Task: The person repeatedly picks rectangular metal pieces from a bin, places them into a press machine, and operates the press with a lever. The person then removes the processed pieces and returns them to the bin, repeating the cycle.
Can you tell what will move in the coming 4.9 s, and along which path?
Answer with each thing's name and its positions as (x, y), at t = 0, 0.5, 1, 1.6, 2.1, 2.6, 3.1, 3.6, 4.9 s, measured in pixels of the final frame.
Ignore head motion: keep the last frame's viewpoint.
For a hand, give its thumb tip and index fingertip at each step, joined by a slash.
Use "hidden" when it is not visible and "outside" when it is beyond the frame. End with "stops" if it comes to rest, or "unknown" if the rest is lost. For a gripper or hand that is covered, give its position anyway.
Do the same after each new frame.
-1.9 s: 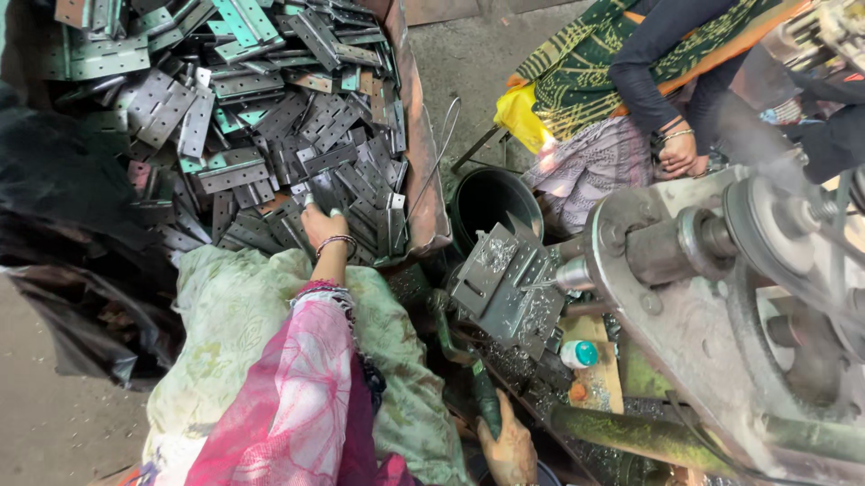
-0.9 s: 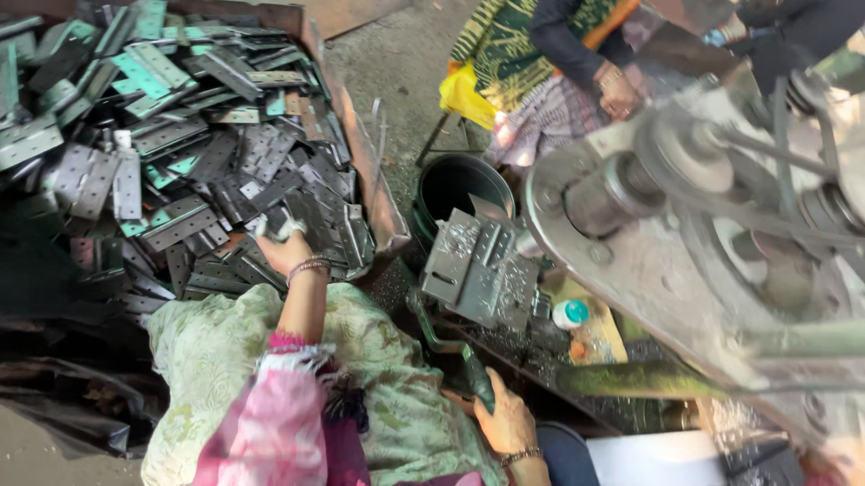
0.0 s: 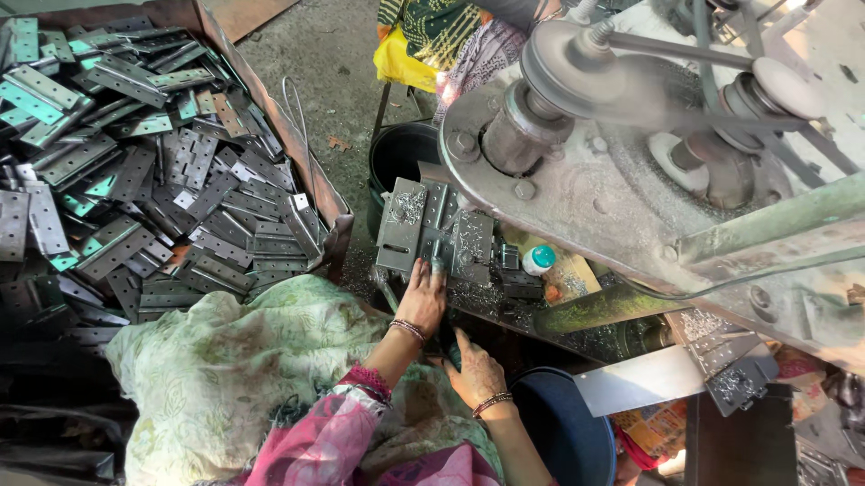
press lever with green grip: (450, 346) (449, 349) (443, 357) (440, 359) (439, 354) (449, 340) (454, 345) (436, 346) (464, 365)
steel hinge with holes: (437, 229) (434, 209) (437, 212) (438, 200) (444, 211) (445, 200) (443, 205) (440, 198) (449, 290)
left hand: (438, 296)/(440, 267) (435, 269)/(437, 251) (434, 268)/(432, 249) (433, 256)/(428, 241) (433, 236)/(431, 220) (437, 221)/(434, 213) (433, 232)/(427, 222) (431, 224)/(429, 211) (422, 287)/(419, 278)
right hand: (441, 362)/(458, 326) (444, 366)/(460, 329) (439, 379)/(456, 339) (436, 376)/(455, 338) (437, 373)/(454, 336) (446, 357)/(459, 323) (450, 361)/(459, 325) (433, 367)/(441, 336) (464, 314)/(472, 296)

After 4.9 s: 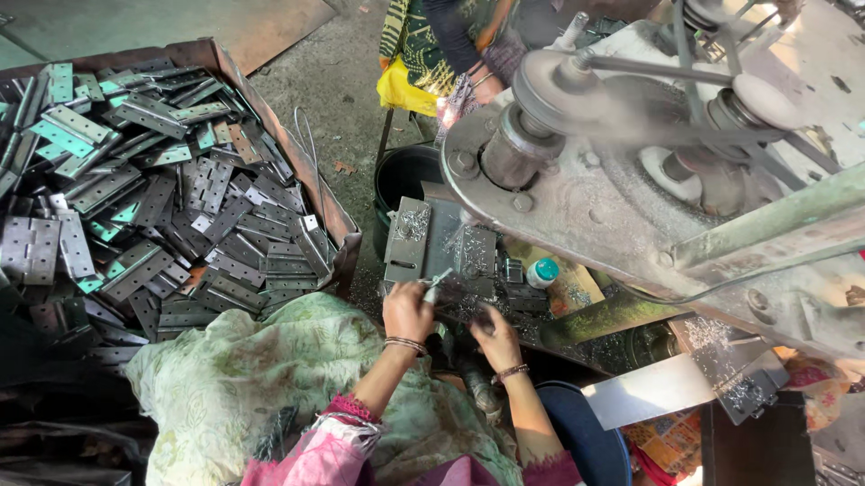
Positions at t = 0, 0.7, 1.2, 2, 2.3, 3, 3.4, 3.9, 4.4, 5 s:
press lever with green grip: (473, 378) (473, 378) (456, 361) (447, 368) (462, 357) (447, 362) (459, 361) (449, 327) (449, 313) (449, 327)
steel hinge with holes: (454, 300) (434, 272) (439, 255) (443, 239) (444, 229) (447, 215) (408, 227) (279, 244) hidden hidden
steel hinge with holes: (311, 248) (311, 248) (311, 248) (311, 248) (311, 248) (311, 248) (311, 248) (311, 248) (308, 219) (316, 207)
left hand: (428, 297)/(424, 288) (438, 303)/(430, 277) (439, 282)/(431, 274) (435, 271)/(435, 251) (438, 251)/(436, 234) (439, 249)/(437, 231) (414, 251)/(413, 240) (283, 241)/(267, 230) (303, 224)/(276, 206) (319, 212)/(291, 186)
right hand: (471, 323)/(477, 306) (448, 306)/(443, 291) (456, 389)/(472, 351) (442, 389)/(455, 349) (460, 380)/(470, 345) (444, 379)/(455, 344) (455, 380)/(466, 342) (451, 349)/(462, 317) (455, 334)/(462, 303) (452, 348)/(463, 318)

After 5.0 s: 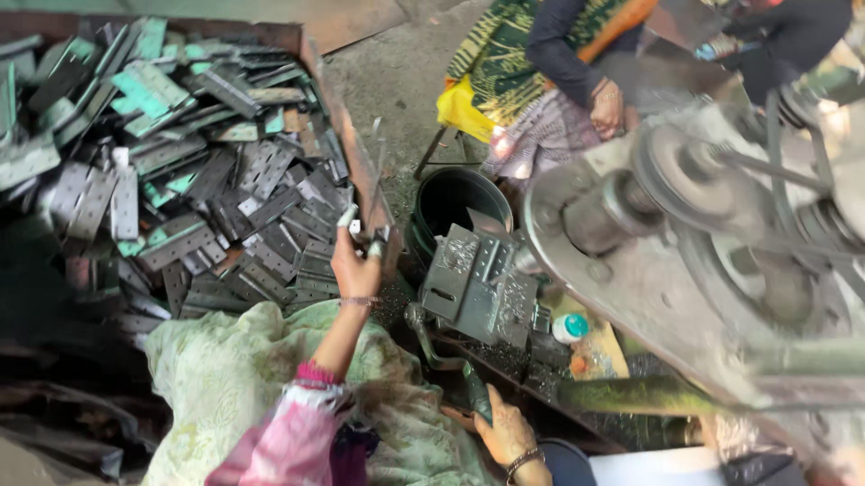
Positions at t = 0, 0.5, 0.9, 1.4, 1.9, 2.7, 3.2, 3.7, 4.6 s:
press lever with green grip: (476, 392) (485, 427) (480, 431) (480, 439) (459, 439) (461, 441) (462, 437) (467, 437) (479, 455)
steel hinge with holes: (369, 238) (473, 342) (475, 335) (480, 302) (487, 286) (491, 277) (494, 288) (493, 284) (468, 359)
left hand: (373, 246)/(352, 214) (466, 327)/(464, 297) (469, 387)/(481, 357) (467, 364)/(483, 342) (480, 347)/(489, 327) (477, 337)/(474, 322) (480, 318)/(477, 306) (480, 313)/(482, 294) (450, 401)/(455, 377)
right hand: (474, 416)/(491, 384) (469, 448)/(493, 414) (467, 452)/(489, 418) (467, 461)/(491, 417) (450, 456)/(472, 418) (449, 459)/(474, 422) (450, 453)/(474, 416) (461, 455)/(483, 417) (469, 475)/(488, 431)

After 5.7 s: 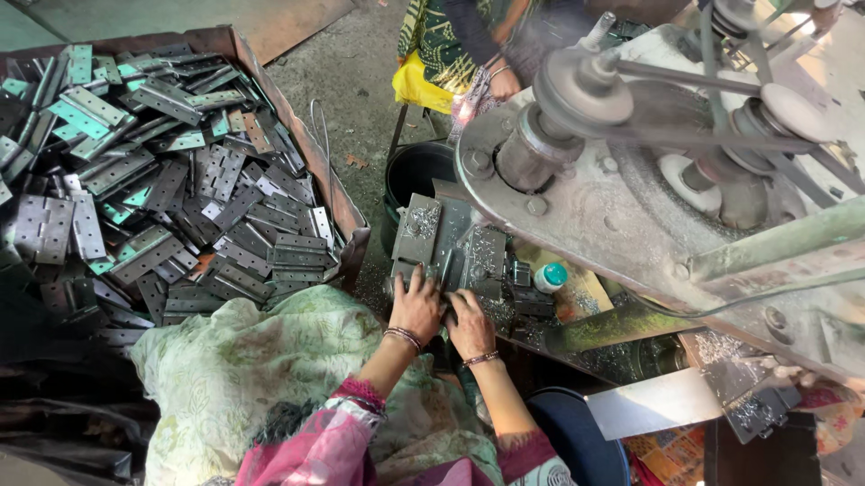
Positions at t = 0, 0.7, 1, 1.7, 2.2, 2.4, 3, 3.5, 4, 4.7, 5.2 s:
press lever with green grip: (466, 378) (446, 375) (457, 369) (447, 370) (460, 368) (448, 367) (456, 341) (451, 327) (447, 324) (454, 349) (450, 358)
steel hinge with holes: (446, 274) (447, 254) (450, 241) (449, 226) (453, 220) (452, 218) (296, 236) hidden hidden hidden hidden
steel hinge with holes: hidden hidden hidden hidden hidden hidden hidden (294, 213) (292, 209) (346, 237) (391, 270)
left hand: (441, 303)/(437, 282) (439, 286)/(437, 265) (443, 272)/(442, 255) (444, 256)/(444, 238) (446, 254)/(445, 238) (443, 257)/(443, 242) (295, 237)/(284, 219) (288, 225)/(278, 208) (298, 224)/(278, 202) (332, 241)/(314, 219) (378, 276)/(365, 259)
right hand: (446, 313)/(450, 291) (441, 393)/(462, 356) (455, 390)/(470, 352) (445, 391)/(462, 349) (457, 388)/(471, 351) (440, 387)/(454, 352) (456, 365)/(469, 331) (454, 351)/(464, 316) (450, 347)/(461, 311) (446, 371)/(469, 339) (452, 387)/(469, 350)

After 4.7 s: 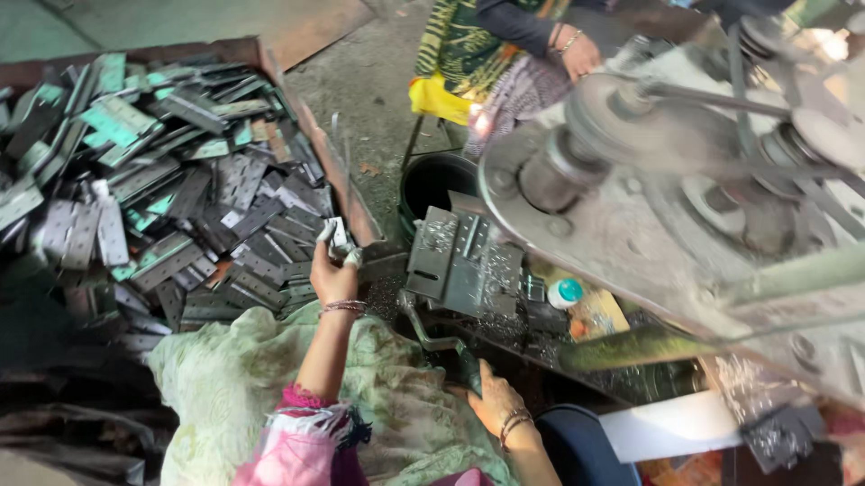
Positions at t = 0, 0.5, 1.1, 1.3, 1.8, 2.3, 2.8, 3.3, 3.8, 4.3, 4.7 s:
press lever with green grip: (469, 369) (466, 378) (466, 374) (469, 375) (468, 379) (462, 396) (477, 391) (468, 396) (472, 394) (468, 395) (480, 382)
steel hinge with holes: (365, 252) (408, 287) (463, 298) (463, 288) (462, 280) (469, 262) (473, 270) (475, 263) (474, 262) (477, 254) (480, 251)
left hand: (350, 256)/(333, 233) (395, 292)/(382, 274) (451, 332)/(446, 309) (463, 328)/(453, 305) (454, 322)/(446, 312) (461, 311)/(453, 302) (462, 308)/(455, 301) (460, 305)/(458, 289) (462, 294)/(463, 274) (462, 291)/(461, 272) (465, 284)/(464, 269)
right hand: (461, 392)/(484, 359) (466, 408)/(484, 369) (461, 410)/(480, 372) (459, 412)/(483, 371) (457, 411)/(486, 371) (458, 413)/(475, 376) (472, 418)/(489, 378) (463, 416)/(486, 381) (464, 411)/(483, 378) (461, 418)/(483, 377) (477, 409)/(489, 370)

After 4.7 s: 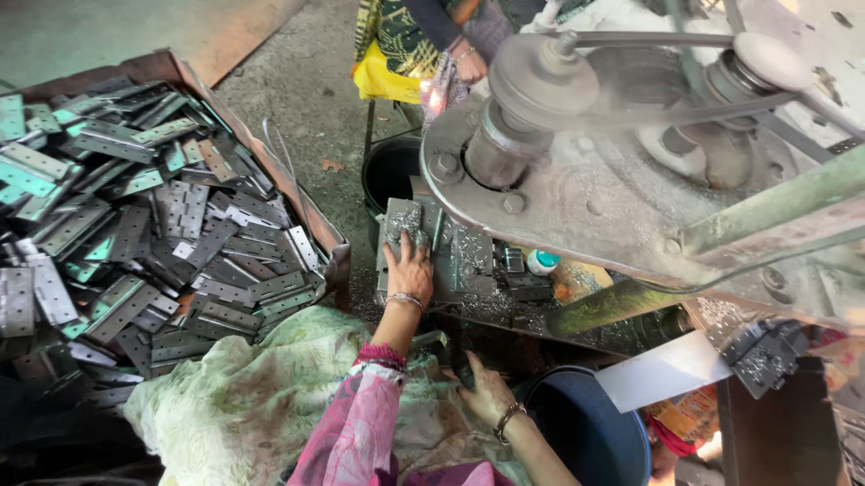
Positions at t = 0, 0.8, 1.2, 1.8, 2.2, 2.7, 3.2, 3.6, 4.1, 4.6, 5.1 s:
press lever with green grip: (459, 364) (459, 367) (464, 380) (485, 396) (485, 396) (456, 383) (462, 377) (467, 369) (460, 376) (456, 370) (463, 346)
steel hinge with holes: (437, 232) (436, 252) (434, 300) (474, 299) (438, 286) (438, 256) (441, 244) (441, 239) (439, 232) (438, 217) (284, 251)
left hand: (427, 269)/(425, 253) (429, 291)/(423, 278) (426, 337)/(427, 315) (439, 303)/(440, 288) (436, 316)/(432, 297) (437, 294)/(430, 282) (438, 277)/(431, 264) (435, 270)/(431, 253) (434, 278)/(432, 263) (435, 255)/(432, 237) (300, 268)/(287, 244)
right hand: (462, 391)/(468, 350) (461, 395)/(474, 353) (462, 404)/(476, 362) (491, 307)/(494, 296) (449, 322)/(446, 296) (454, 406)/(472, 362) (462, 396)/(473, 354) (468, 396)/(475, 352) (458, 397)/(472, 355) (452, 391)/(464, 352) (471, 371)/(474, 336)

